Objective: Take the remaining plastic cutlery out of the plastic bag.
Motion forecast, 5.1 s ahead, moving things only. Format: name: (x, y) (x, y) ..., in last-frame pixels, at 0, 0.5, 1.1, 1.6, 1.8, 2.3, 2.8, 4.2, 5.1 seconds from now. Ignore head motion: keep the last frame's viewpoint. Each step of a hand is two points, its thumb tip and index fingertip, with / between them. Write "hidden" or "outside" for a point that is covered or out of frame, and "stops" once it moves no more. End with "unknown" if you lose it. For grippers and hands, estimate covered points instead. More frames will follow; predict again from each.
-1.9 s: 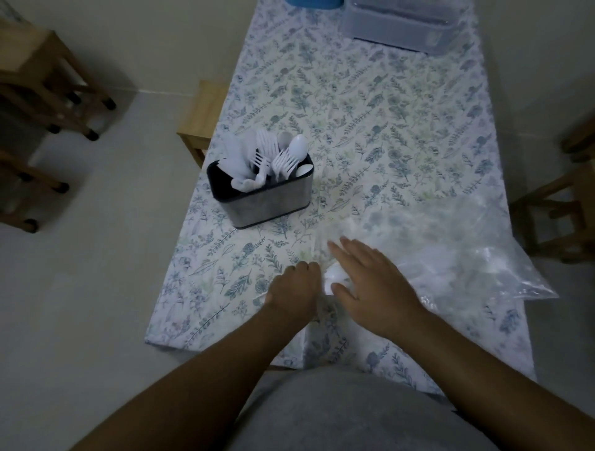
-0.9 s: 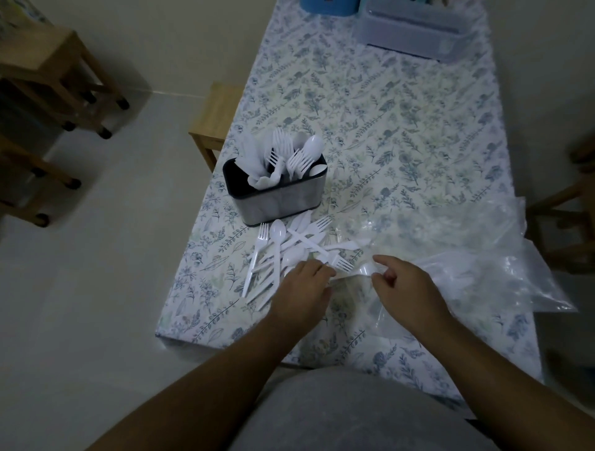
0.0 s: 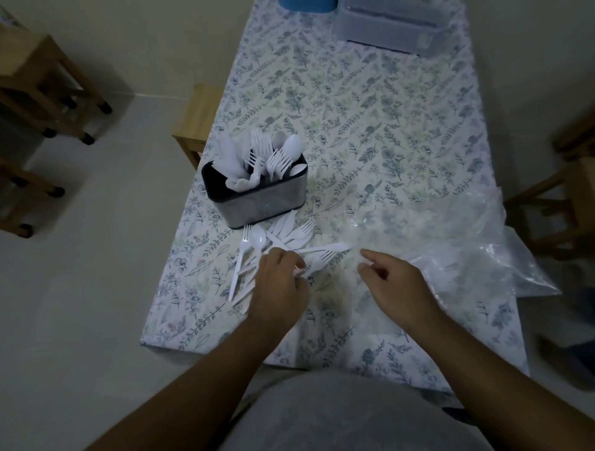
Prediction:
clear plastic bag: (442, 253) (426, 264) (446, 252) (433, 246) (436, 239) (430, 239) (428, 240) (451, 235) (459, 230)
bunch of mixed white plastic cutlery: (270, 253) (269, 262) (269, 262) (269, 262) (269, 262) (269, 262) (269, 262) (277, 258) (284, 255)
left hand: (298, 277)/(303, 266) (335, 266)/(336, 250) (346, 285)/(346, 254) (351, 275)/(324, 251) (353, 265)/(351, 247) (387, 301)/(367, 255) (367, 286)/(366, 257) (312, 264)/(283, 245) (280, 283)/(281, 289)
right hand: (362, 264)/(360, 248) (425, 269)/(425, 253) (428, 256)/(417, 245) (393, 271)/(392, 242) (362, 284)/(373, 261) (399, 269)/(390, 251) (403, 265)/(394, 246) (391, 255)/(389, 230) (392, 275)/(387, 246)

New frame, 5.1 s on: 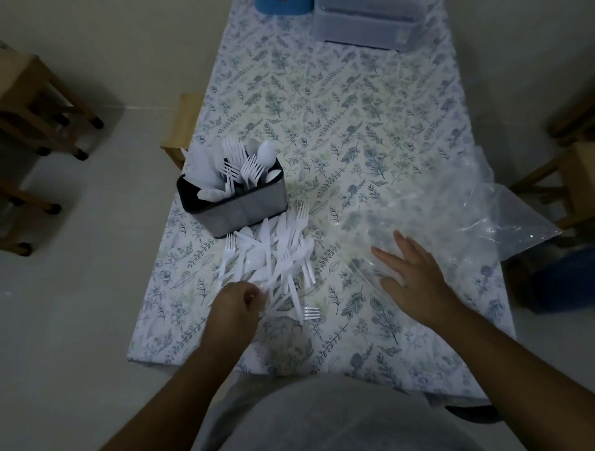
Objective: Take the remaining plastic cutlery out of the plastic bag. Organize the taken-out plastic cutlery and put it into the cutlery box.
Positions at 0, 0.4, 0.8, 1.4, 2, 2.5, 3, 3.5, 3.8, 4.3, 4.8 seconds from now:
clear plastic bag: (442, 228) (415, 262) (404, 281) (406, 248) (412, 230) (412, 233) (410, 234) (418, 247) stops
left hand: (263, 291)/(264, 297) (338, 271)/(343, 259) (375, 306)/(364, 225) (366, 299)/(385, 242) (367, 327)/(355, 286) (368, 336)/(359, 283) (369, 338)/(365, 284) (291, 263)/(286, 250) (286, 252)/(282, 255) (282, 268)/(270, 266) (292, 277)/(288, 267)
right hand: (378, 277)/(372, 248) (386, 302)/(376, 301) (399, 311)/(424, 247) (411, 294)/(410, 253) (406, 321)/(416, 291) (409, 328)/(424, 296) (405, 324)/(410, 297) (384, 306)/(387, 314) (351, 282)/(348, 281) (335, 270)/(330, 264) (304, 261)/(302, 262)

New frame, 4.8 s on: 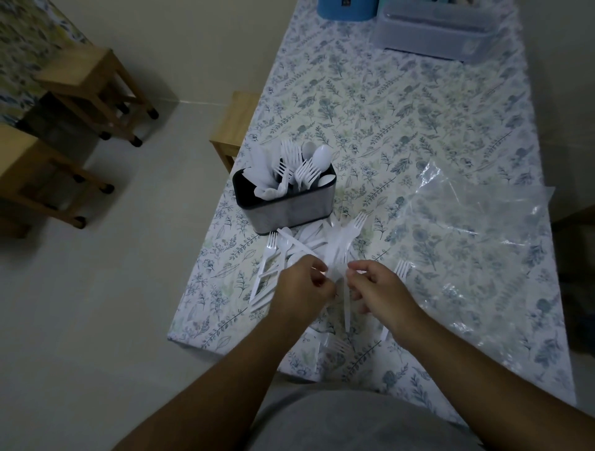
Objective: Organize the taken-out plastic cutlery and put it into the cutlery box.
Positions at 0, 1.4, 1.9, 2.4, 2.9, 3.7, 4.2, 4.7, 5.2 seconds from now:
bundle of white plastic knives: (337, 256) (388, 279) (390, 277) (405, 281) (408, 272) (378, 290) (382, 289) (383, 302) (400, 297)
left hand: (333, 283)/(330, 272) (328, 270)/(320, 288) (361, 278)/(355, 284) (363, 231)/(345, 240) (367, 233)/(356, 239) (368, 270)/(357, 281) (378, 290)/(369, 281) (341, 291)/(335, 294) (330, 281)/(321, 278)
right hand: (347, 268)/(344, 269) (369, 286)/(367, 292) (369, 269)/(364, 282) (392, 281)/(386, 288) (401, 272)/(388, 271) (366, 284)/(351, 282) (378, 286)/(360, 286) (377, 309)/(372, 291) (375, 280)/(377, 304)

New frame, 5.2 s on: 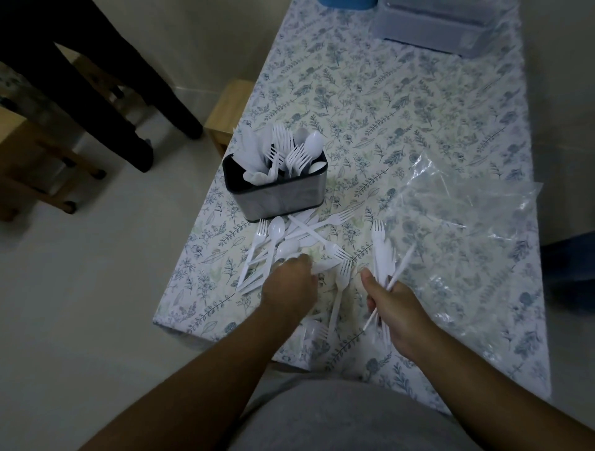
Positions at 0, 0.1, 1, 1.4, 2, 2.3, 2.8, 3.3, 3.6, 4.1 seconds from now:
bunch of mixed white plastic cutlery: (295, 256) (295, 256) (287, 254) (307, 264) (306, 275) stops
bundle of white plastic knives: (386, 286) (387, 286) (357, 276) (368, 278) (357, 273) (352, 273) (364, 280) stops
left hand: (318, 269)/(309, 266) (313, 266)/(305, 265) (278, 270)/(266, 245) (318, 277)/(311, 252) (258, 259)/(258, 268) (319, 289)/(317, 299) (288, 257)/(280, 260) (299, 272)/(279, 255) (277, 267)/(264, 265) (261, 269)/(252, 259)
right hand: (362, 269)/(363, 292) (361, 269)/(365, 293) (346, 270)/(335, 274) (353, 270)/(346, 278) (330, 278)/(328, 276) (323, 271)/(328, 277) (341, 271)/(344, 291) (337, 279)/(338, 289) (343, 267)/(335, 287) (348, 267)/(338, 281)

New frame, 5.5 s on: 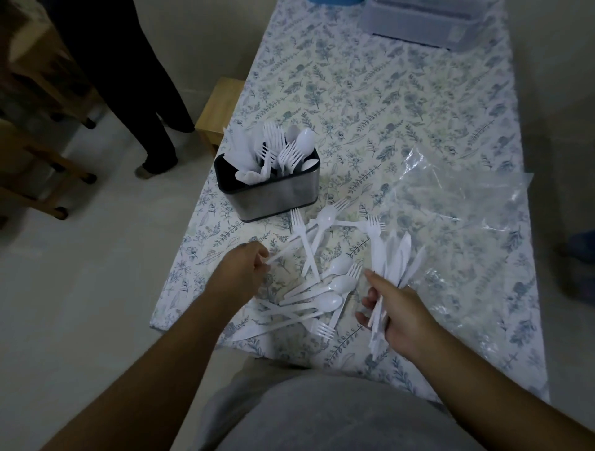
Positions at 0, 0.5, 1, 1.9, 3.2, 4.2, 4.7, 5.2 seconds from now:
bundle of white plastic knives: (388, 284) (355, 279) (362, 285) (356, 280) (313, 242) (286, 238) (233, 204) (230, 133)
left hand: (266, 263)/(266, 258) (304, 293)/(305, 295) (292, 323)/(287, 312) (321, 272)/(339, 253) (322, 254)/(326, 246) (285, 252)/(296, 259) (214, 209)/(217, 193) (207, 136)/(209, 131)
right hand: (362, 272)/(365, 284) (324, 277)/(324, 280) (337, 276)/(330, 282) (331, 278)/(322, 270) (295, 283)/(305, 253) (292, 253)/(277, 238) (224, 211)/(215, 209) (209, 137)/(212, 121)

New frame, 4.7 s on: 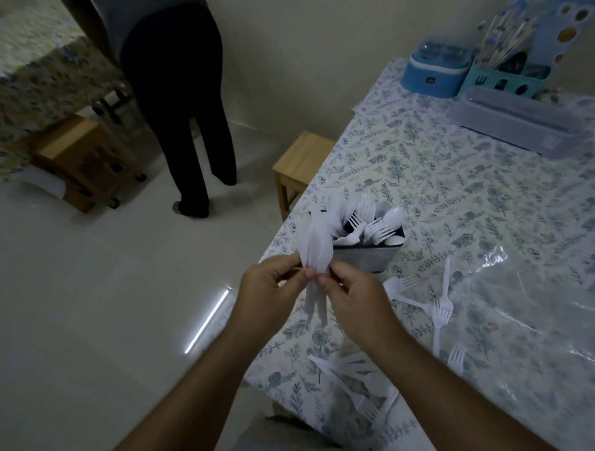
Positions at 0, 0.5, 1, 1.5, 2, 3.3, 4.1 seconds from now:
bunch of mixed white plastic cutlery: (381, 358) (381, 358) (381, 358) (381, 358) (381, 358) (382, 327) (380, 322)
bundle of white plastic knives: (316, 260) (328, 196) (321, 206) (325, 227) (325, 232) (322, 219) (322, 219)
white plastic fork: (455, 367) (455, 367) (455, 367) (455, 367) (455, 367) (453, 393) (433, 398)
left hand: (309, 266)/(315, 252) (317, 200)/(319, 196) (309, 213)/(312, 204) (314, 228)/(319, 228) (309, 243)/(305, 218) (344, 355)/(337, 333) (420, 374)/(422, 394)
right hand: (316, 270)/(308, 265) (321, 203)/(324, 189) (317, 216)/(316, 205) (322, 241)/(327, 230) (318, 246)/(340, 208) (448, 390)/(466, 369) (425, 365)/(412, 372)

